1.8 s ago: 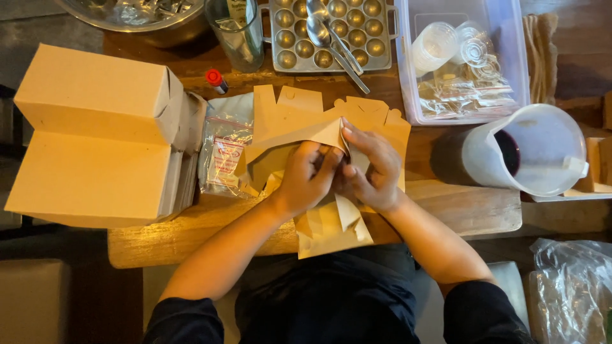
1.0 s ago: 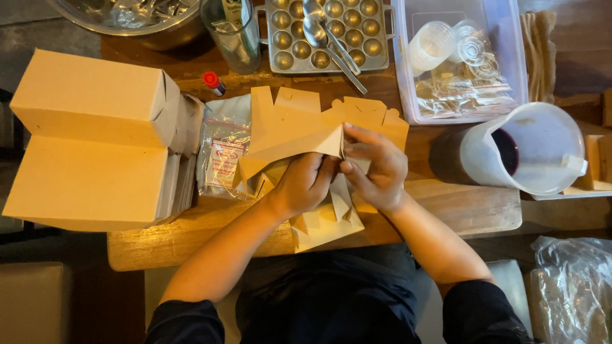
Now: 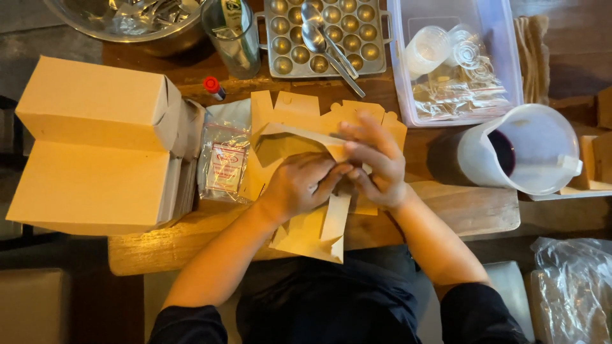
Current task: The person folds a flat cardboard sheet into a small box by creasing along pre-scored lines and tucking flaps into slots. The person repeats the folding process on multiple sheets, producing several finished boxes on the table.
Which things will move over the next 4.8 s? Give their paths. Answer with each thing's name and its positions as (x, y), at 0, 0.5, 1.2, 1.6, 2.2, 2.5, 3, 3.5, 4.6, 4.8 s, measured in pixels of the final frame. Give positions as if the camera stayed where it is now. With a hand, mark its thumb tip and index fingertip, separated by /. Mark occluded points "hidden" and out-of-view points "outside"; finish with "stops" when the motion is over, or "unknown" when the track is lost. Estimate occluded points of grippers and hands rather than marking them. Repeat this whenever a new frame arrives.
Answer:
brown cardboard clamshell box being folded: (308, 189) (307, 202) (317, 186) (320, 162) (313, 169) (336, 150) (295, 122) (290, 128) stops
left hand: (351, 164)/(338, 172) (336, 165)/(349, 158) (242, 145)/(273, 132) (266, 134)/(248, 85) (302, 138)/(321, 118) (320, 158)/(314, 151) (346, 201)/(356, 172) (347, 173)/(343, 145) (345, 155)/(352, 163) (339, 152)/(348, 162)
right hand: (352, 172)/(344, 144) (340, 167)/(342, 143) (372, 152)/(368, 144) (403, 141)/(393, 131) (368, 181)/(363, 125) (382, 131)/(377, 117) (360, 179)/(384, 141) (356, 181)/(367, 163) (341, 147)/(345, 144) (356, 139)/(354, 145)

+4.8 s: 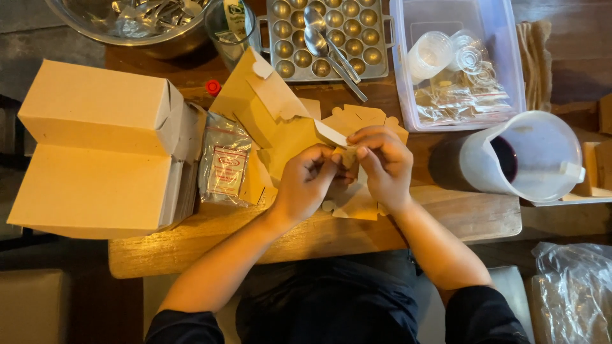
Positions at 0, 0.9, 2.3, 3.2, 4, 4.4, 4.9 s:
left hand: (342, 157)/(351, 168) (342, 161)/(348, 166) (340, 172)/(322, 142) (338, 172)/(311, 132) (352, 181)/(344, 174) (343, 181)/(343, 171) (344, 174)/(347, 171)
right hand: (359, 145)/(357, 151) (358, 145)/(363, 155) (349, 163)/(354, 164) (341, 186)/(348, 151) (350, 171)/(352, 164) (343, 182)/(352, 165) (351, 169)/(356, 165)

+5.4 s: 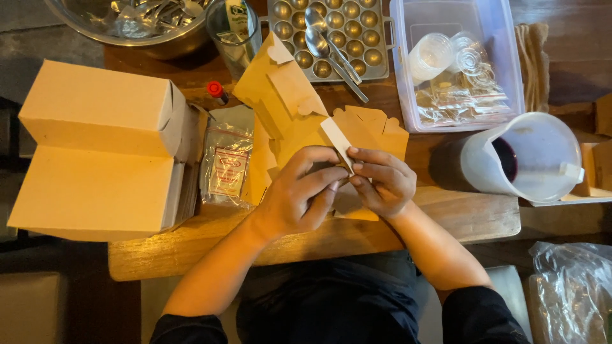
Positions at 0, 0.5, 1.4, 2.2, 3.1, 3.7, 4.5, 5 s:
brown cardboard clamshell box being folded: (296, 122) (299, 122) (317, 148) (347, 138) (346, 132) (345, 131) (355, 142) (315, 152)
left hand: (336, 181)/(348, 174) (336, 178)/(326, 155) (338, 196)/(315, 174) (320, 153)/(326, 154) (311, 154)/(304, 129) (318, 159)/(300, 131) (282, 151)/(315, 120) (272, 166)/(301, 120)
right hand: (350, 177)/(352, 167) (346, 179)/(343, 172) (376, 132)/(340, 122) (398, 115)/(390, 105) (392, 121)/(372, 111) (387, 130)/(366, 110) (373, 186)/(374, 150) (348, 154)/(363, 150)

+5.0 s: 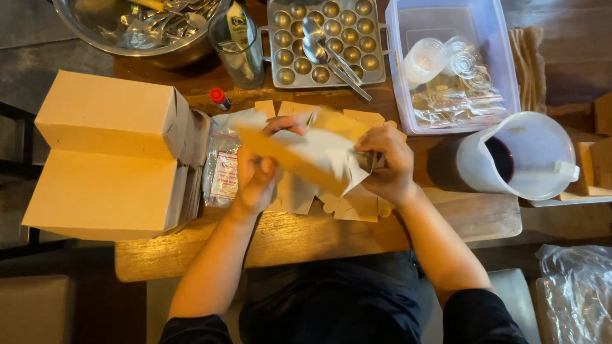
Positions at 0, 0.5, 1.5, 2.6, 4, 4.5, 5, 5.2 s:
brown cardboard clamshell box being folded: (311, 153) (323, 146) (339, 143) (283, 178) (303, 150) stops
left hand: (267, 165)/(296, 122) (267, 143)/(253, 102) (341, 175)/(343, 164) (333, 163)/(330, 161) (355, 156)/(345, 164) (335, 158)/(321, 143) (335, 165)/(319, 148) (336, 164)/(322, 148)
right hand: (344, 155)/(358, 151) (354, 140)/(365, 144) (360, 149)/(421, 146) (338, 164)/(338, 156) (340, 153)/(358, 152) (342, 156)/(358, 158) (348, 150)/(358, 153) (345, 150)/(358, 154)

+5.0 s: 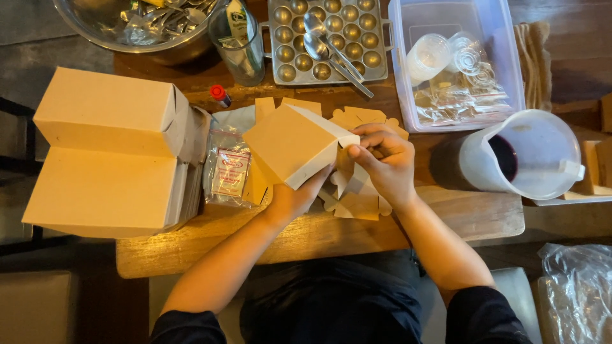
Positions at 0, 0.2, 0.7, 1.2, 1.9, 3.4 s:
brown cardboard clamshell box being folded: (304, 153) (305, 150) (298, 142) (301, 140) (299, 141) (298, 135)
left hand: (336, 163)/(319, 146) (336, 162)/(323, 146) (328, 157)/(324, 162) (327, 151)/(326, 157) (341, 161)/(341, 160) (316, 158)/(321, 174)
right hand: (349, 148)/(359, 151) (346, 147)/(359, 151) (342, 155)/(354, 160) (350, 149)/(358, 142) (342, 161)/(358, 159) (362, 154)/(381, 113)

